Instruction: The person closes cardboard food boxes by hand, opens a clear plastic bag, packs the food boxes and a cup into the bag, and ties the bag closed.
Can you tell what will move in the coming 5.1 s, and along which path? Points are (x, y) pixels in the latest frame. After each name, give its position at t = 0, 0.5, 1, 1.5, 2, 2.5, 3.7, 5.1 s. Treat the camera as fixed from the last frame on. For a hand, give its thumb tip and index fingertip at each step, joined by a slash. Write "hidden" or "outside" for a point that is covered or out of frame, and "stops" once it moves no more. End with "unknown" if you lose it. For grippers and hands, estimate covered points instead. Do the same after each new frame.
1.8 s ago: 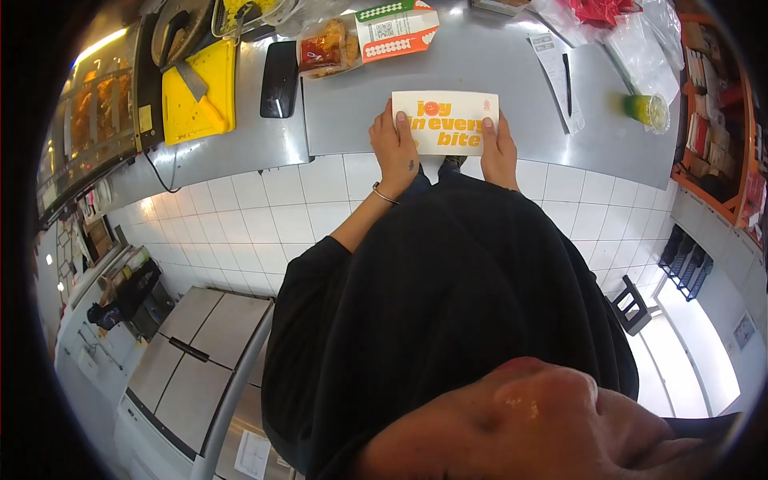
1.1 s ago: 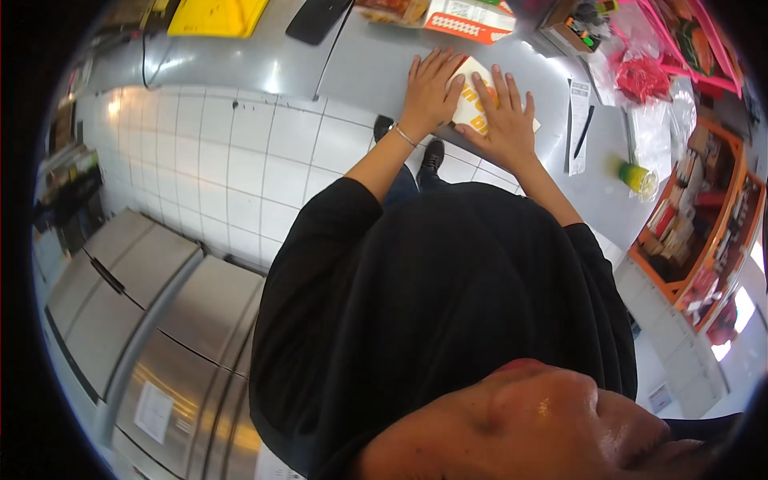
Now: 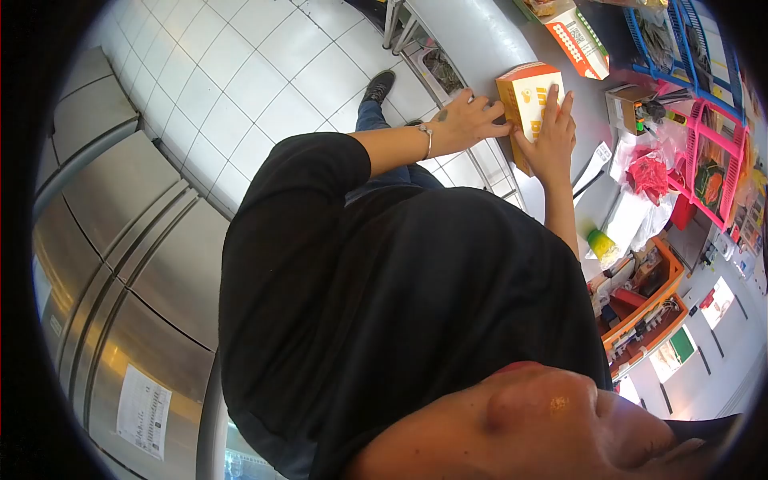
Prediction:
large cardboard food box: (532, 114) (535, 112) (537, 111) (568, 138) (581, 155) stops
small cardboard food box: (564, 26) (564, 26) (564, 26) (564, 26) (559, 25) (554, 12) (526, 17) (558, 23)
left hand: (486, 126)/(509, 127) (478, 125)/(505, 128) (487, 110)/(505, 92) (552, 22)/(559, 5) outside outside (499, 25)/outside outside/(543, 1)
right hand: (514, 126)/(555, 86) (510, 125)/(528, 92) (506, 128)/(527, 91) (555, 164)/(564, 128) (598, 35)/(584, 51) (599, 42)/(615, 25) (520, 42)/(537, 9) (555, 5)/(578, 0)

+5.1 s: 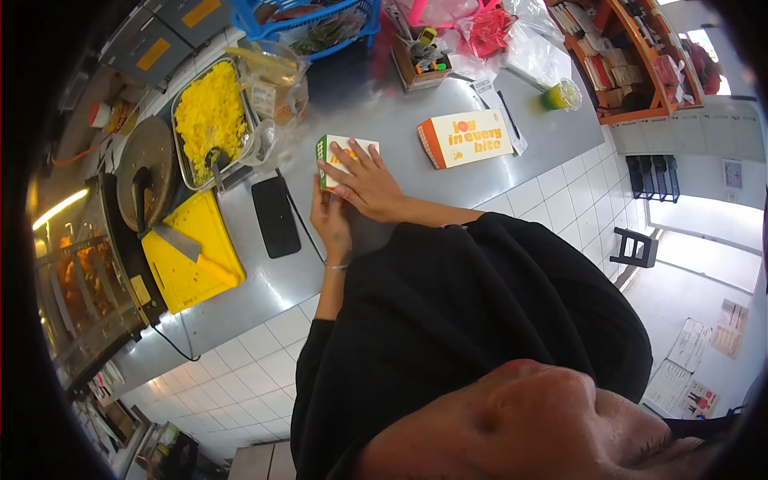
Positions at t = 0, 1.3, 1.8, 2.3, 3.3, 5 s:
left hand: (330, 194)/(326, 177) (408, 177)/(384, 188) (431, 175)/(412, 175) (432, 219)/(420, 217) (429, 242)/(417, 240) unknown
right hand: (336, 192)/(323, 162) (537, 62)/(542, 56) (525, 34)/(520, 29) (469, 15)/(460, 6) (467, 16)/(459, 5) unknown

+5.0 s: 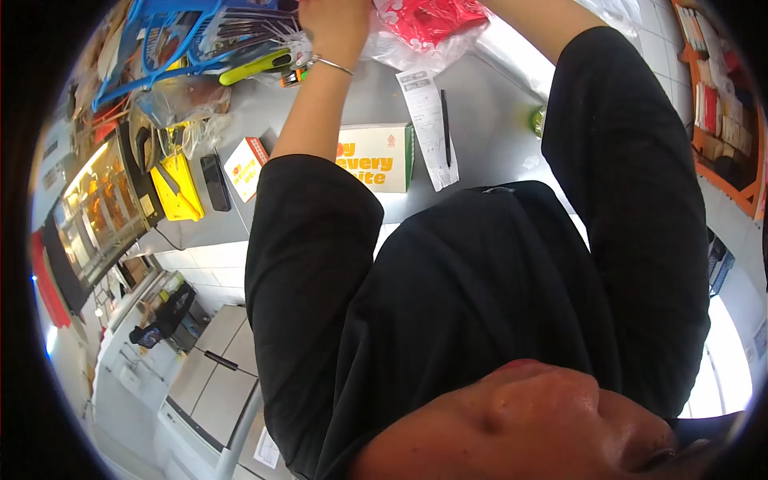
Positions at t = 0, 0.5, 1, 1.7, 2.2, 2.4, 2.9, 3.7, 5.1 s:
clear plastic bag: hidden hidden hidden (502, 50) (460, 258) (399, 257) (370, 292) (348, 333) (359, 347)

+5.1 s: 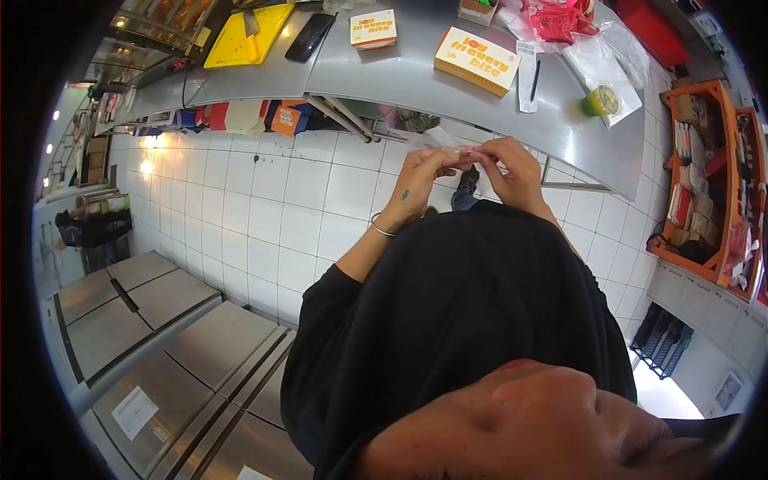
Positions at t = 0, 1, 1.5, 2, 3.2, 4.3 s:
clear plastic bag: (458, 146) (453, 172) (443, 162) (442, 166) (456, 170) (449, 165)
left hand: (456, 151)/(469, 153) (460, 164)/(461, 163) (454, 164)/(455, 164) (450, 169)/(450, 170) (455, 171)/(458, 176) (448, 174)/(448, 168)
right hand: (477, 157)/(478, 148) (472, 160)/(467, 157) (465, 171)/(460, 160) (464, 173)/(461, 168) (468, 181)/(468, 178) (463, 176)/(463, 173)

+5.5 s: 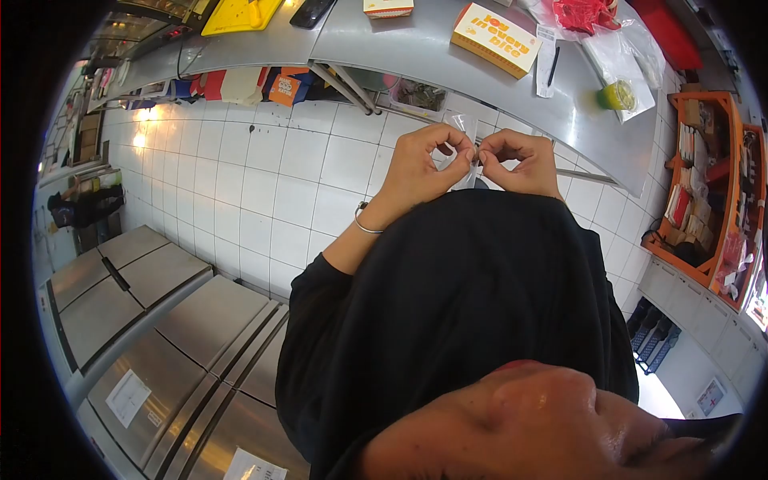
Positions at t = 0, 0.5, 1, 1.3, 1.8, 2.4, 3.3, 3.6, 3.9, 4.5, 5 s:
clear plastic bag: (467, 144) (465, 147) (476, 148) (477, 144) (458, 136) (464, 132) (464, 179) (464, 172) (460, 168) (445, 141) (449, 159)
left hand: (469, 154)/(467, 149) (470, 153)/(467, 150) (461, 146)/(462, 146) (461, 153)/(462, 152) (474, 151)/(462, 131) (443, 141)/(436, 133) (449, 188)/(464, 176) (454, 191)/(453, 180) (452, 186)/(453, 179) (426, 134)/(426, 139) (426, 144)/(414, 150)
right hand: (483, 156)/(483, 155) (482, 158)/(482, 149) (489, 136)/(490, 138) (501, 135)/(504, 131) (473, 144)/(481, 141) (493, 140)/(498, 133) (477, 165)/(474, 159) (478, 163)/(477, 158) (476, 163)/(474, 160) (479, 147)/(489, 145) (480, 140)/(475, 138)

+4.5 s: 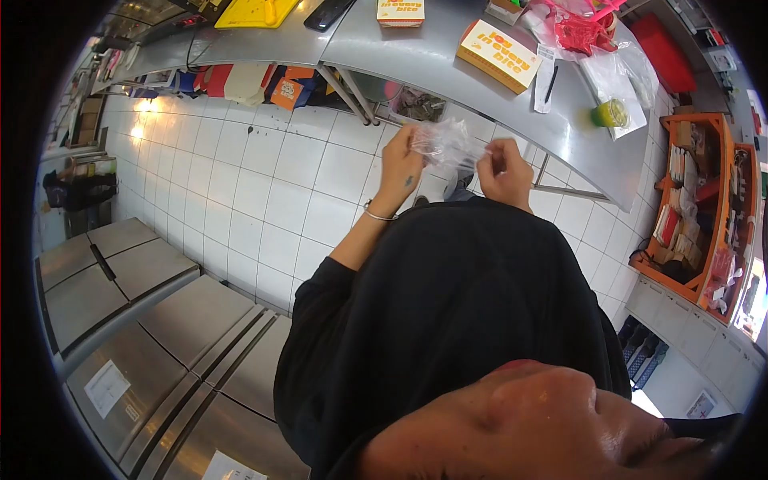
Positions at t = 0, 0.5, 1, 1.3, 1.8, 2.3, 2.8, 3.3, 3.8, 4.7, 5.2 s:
clear plastic bag: (449, 144) (451, 163) (464, 154) (457, 144) (446, 145) (483, 132) (546, 133) (589, 101) (597, 95) (613, 101) (666, 85)
plastic cup of green drink: (608, 115) (608, 115) (608, 115) (608, 115) (608, 115) (608, 115) (608, 115) (608, 115) (635, 100) (608, 99) (608, 99)
left hand: (431, 137)/(430, 142) (429, 148)/(417, 153) (444, 167)/(442, 158) (438, 150)/(439, 136) (420, 134)/(409, 131) (463, 132)/(451, 114) (542, 137)/(549, 125) (567, 104)/(579, 94) (588, 104)/(591, 82) (598, 97)/(595, 106) (668, 89)/(664, 64)
right hand: (480, 151)/(490, 150) (482, 146)/(476, 144) (484, 146)/(488, 141) (484, 152)/(492, 147) (472, 153)/(477, 152) (520, 126)/(524, 104) (538, 147)/(540, 144) (619, 126)/(624, 104) (645, 107)/(649, 77) (627, 90)/(624, 100) (673, 81)/(674, 89)

